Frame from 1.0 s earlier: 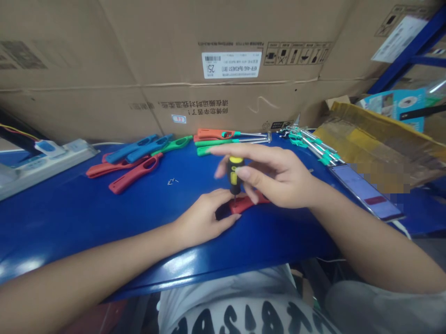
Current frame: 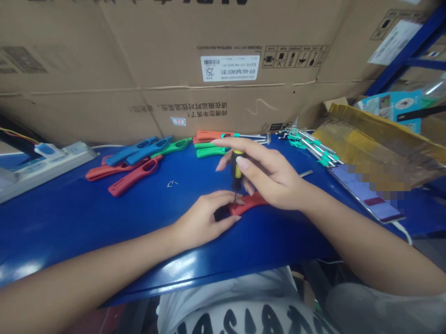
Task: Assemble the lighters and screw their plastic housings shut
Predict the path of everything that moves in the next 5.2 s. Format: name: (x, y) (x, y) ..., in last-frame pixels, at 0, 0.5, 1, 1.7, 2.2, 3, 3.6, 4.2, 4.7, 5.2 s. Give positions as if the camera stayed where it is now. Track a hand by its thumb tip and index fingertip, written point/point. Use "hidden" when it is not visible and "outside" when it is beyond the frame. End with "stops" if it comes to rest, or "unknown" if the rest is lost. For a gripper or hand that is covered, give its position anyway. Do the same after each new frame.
black and yellow screwdriver: (237, 173) (236, 182) (236, 181) (236, 179) (238, 180) (245, 176) (240, 179) (247, 178) (237, 183) (227, 194)
red utility lighter: (252, 200) (246, 206) (246, 205) (250, 203) (252, 202) (253, 202) (253, 202) (253, 203) (245, 208) (245, 207)
right hand: (242, 163)/(216, 147) (231, 190)/(216, 171) (233, 179)/(216, 161) (234, 173)/(216, 156) (234, 177)/(220, 164) (230, 194)/(223, 165) (235, 180)/(220, 161) (233, 191)/(232, 178) (225, 201)/(221, 178) (220, 211)/(216, 190)

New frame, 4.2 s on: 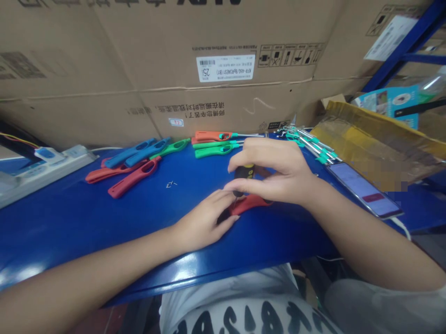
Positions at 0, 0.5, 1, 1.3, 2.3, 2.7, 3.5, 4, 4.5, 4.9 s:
black and yellow screwdriver: (242, 177) (231, 183) (222, 193) (238, 170) (286, 156) (285, 155) (274, 152) stops
red utility lighter: (252, 202) (243, 207) (243, 207) (246, 203) (216, 143) stops
blue lighter housing half: (148, 151) (148, 151) (148, 151) (148, 151) (148, 151) (148, 151) (148, 151) (139, 148) (138, 149) (183, 160)
blue lighter housing half: (148, 154) (148, 154) (148, 154) (148, 154) (148, 154) (148, 154) (148, 154) (138, 150) (137, 151) (183, 163)
left hand: (239, 216)/(248, 201) (236, 218)/(243, 208) (235, 215)/(241, 212) (231, 217)/(239, 203) (204, 152)/(205, 153) (207, 148)/(206, 147) (161, 139)/(153, 156) (144, 159)/(137, 152) (141, 158)/(137, 156) (179, 173)/(181, 164)
right hand: (228, 190)/(227, 178) (221, 200)/(217, 177) (217, 211)/(212, 190) (217, 187)/(234, 168) (299, 166)/(284, 163) (295, 165)/(282, 163) (264, 159)/(276, 166) (251, 175)/(263, 178) (252, 175)/(264, 178) (252, 160)/(245, 149)

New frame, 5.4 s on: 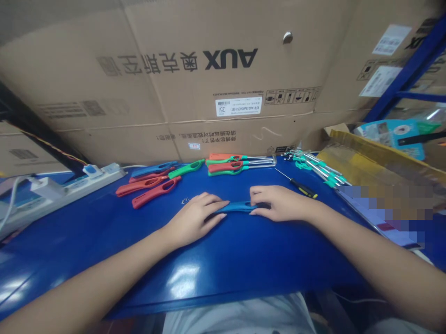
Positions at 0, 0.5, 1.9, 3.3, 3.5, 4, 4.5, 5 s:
blue lighter housing half: (236, 210) (235, 209) (237, 208) (237, 222) (238, 222) (240, 225) (239, 219) (240, 218)
left hand: (224, 216)/(232, 204) (222, 214)/(231, 204) (225, 216)/(220, 211) (214, 221)/(231, 213) (215, 219)/(230, 213) (226, 225)/(231, 212) (227, 228)/(233, 216) (226, 231)/(231, 218)
right hand: (252, 214)/(257, 213) (252, 215)/(256, 209) (253, 197)/(258, 197) (252, 214)/(255, 215) (254, 214)/(252, 213) (253, 212)/(253, 212) (252, 212)/(253, 210) (254, 207)/(256, 206)

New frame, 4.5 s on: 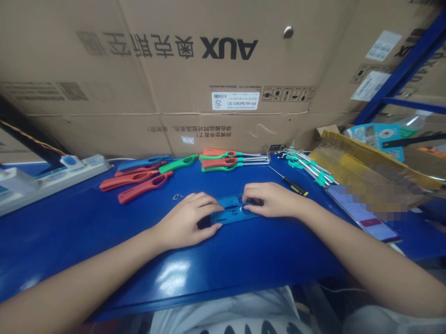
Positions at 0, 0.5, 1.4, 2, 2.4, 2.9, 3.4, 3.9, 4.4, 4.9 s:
metal lighter nozzle with wires: hidden hidden (306, 161) (308, 147) (275, 159) (248, 185) (251, 189) (250, 188) (248, 202) (253, 205)
left hand: (220, 225)/(226, 212) (219, 227)/(224, 215) (218, 225)/(221, 212) (213, 218)/(216, 209) (209, 216)/(213, 208) (216, 218)/(219, 203) (213, 216)/(224, 209) (218, 224)/(231, 213) (226, 225)/(228, 214) (221, 209)/(226, 199)
right hand: (246, 209)/(246, 207) (247, 203)/(249, 202) (309, 174)/(308, 168) (307, 152)/(308, 149) (270, 159)/(275, 165) (250, 188)/(245, 186) (250, 192)/(252, 189) (249, 191)/(251, 189) (248, 206)/(250, 208) (254, 208)/(255, 209)

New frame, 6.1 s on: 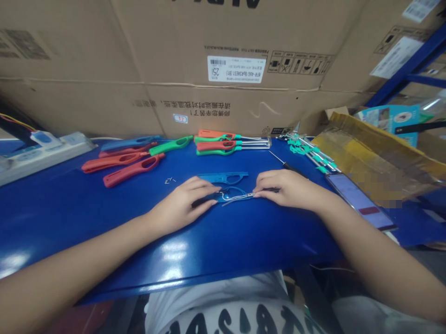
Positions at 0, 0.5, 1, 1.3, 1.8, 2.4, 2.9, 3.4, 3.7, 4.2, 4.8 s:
metal lighter nozzle with wires: (253, 195) (253, 196) (244, 197) (249, 196) (250, 195) (249, 195) (248, 195) (248, 197) (247, 199) (247, 190) (246, 192)
left hand: (215, 201)/(225, 191) (216, 201)/(226, 191) (216, 202)/(226, 191) (216, 204)/(228, 192) (216, 206)/(227, 195) (216, 207)/(223, 198) (215, 208)/(225, 197) (210, 207)/(224, 198) (210, 209)/(224, 197) (204, 212)/(227, 203) (200, 214)/(224, 204)
right hand: (255, 194)/(257, 199) (261, 195)/(263, 203) (241, 190)/(237, 188) (228, 194)/(227, 193) (233, 191)/(233, 192) (231, 194)/(230, 195) (228, 192)/(233, 195) (228, 191)/(233, 194) (235, 206)/(233, 206) (238, 195)/(236, 191) (236, 198)/(235, 202)

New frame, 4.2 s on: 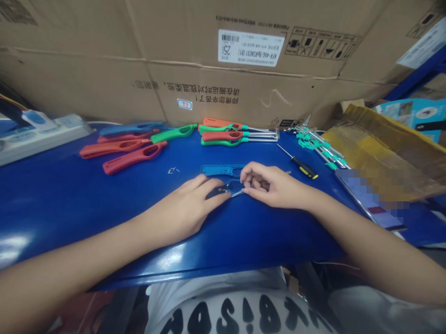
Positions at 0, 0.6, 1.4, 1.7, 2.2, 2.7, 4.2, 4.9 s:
right hand: (245, 188)/(244, 184) (242, 192)/(241, 195) (243, 192)/(241, 194) (244, 193)/(239, 195) (245, 190)/(243, 193) (245, 191)/(242, 195) (244, 191)/(241, 196) (246, 193)/(246, 197)

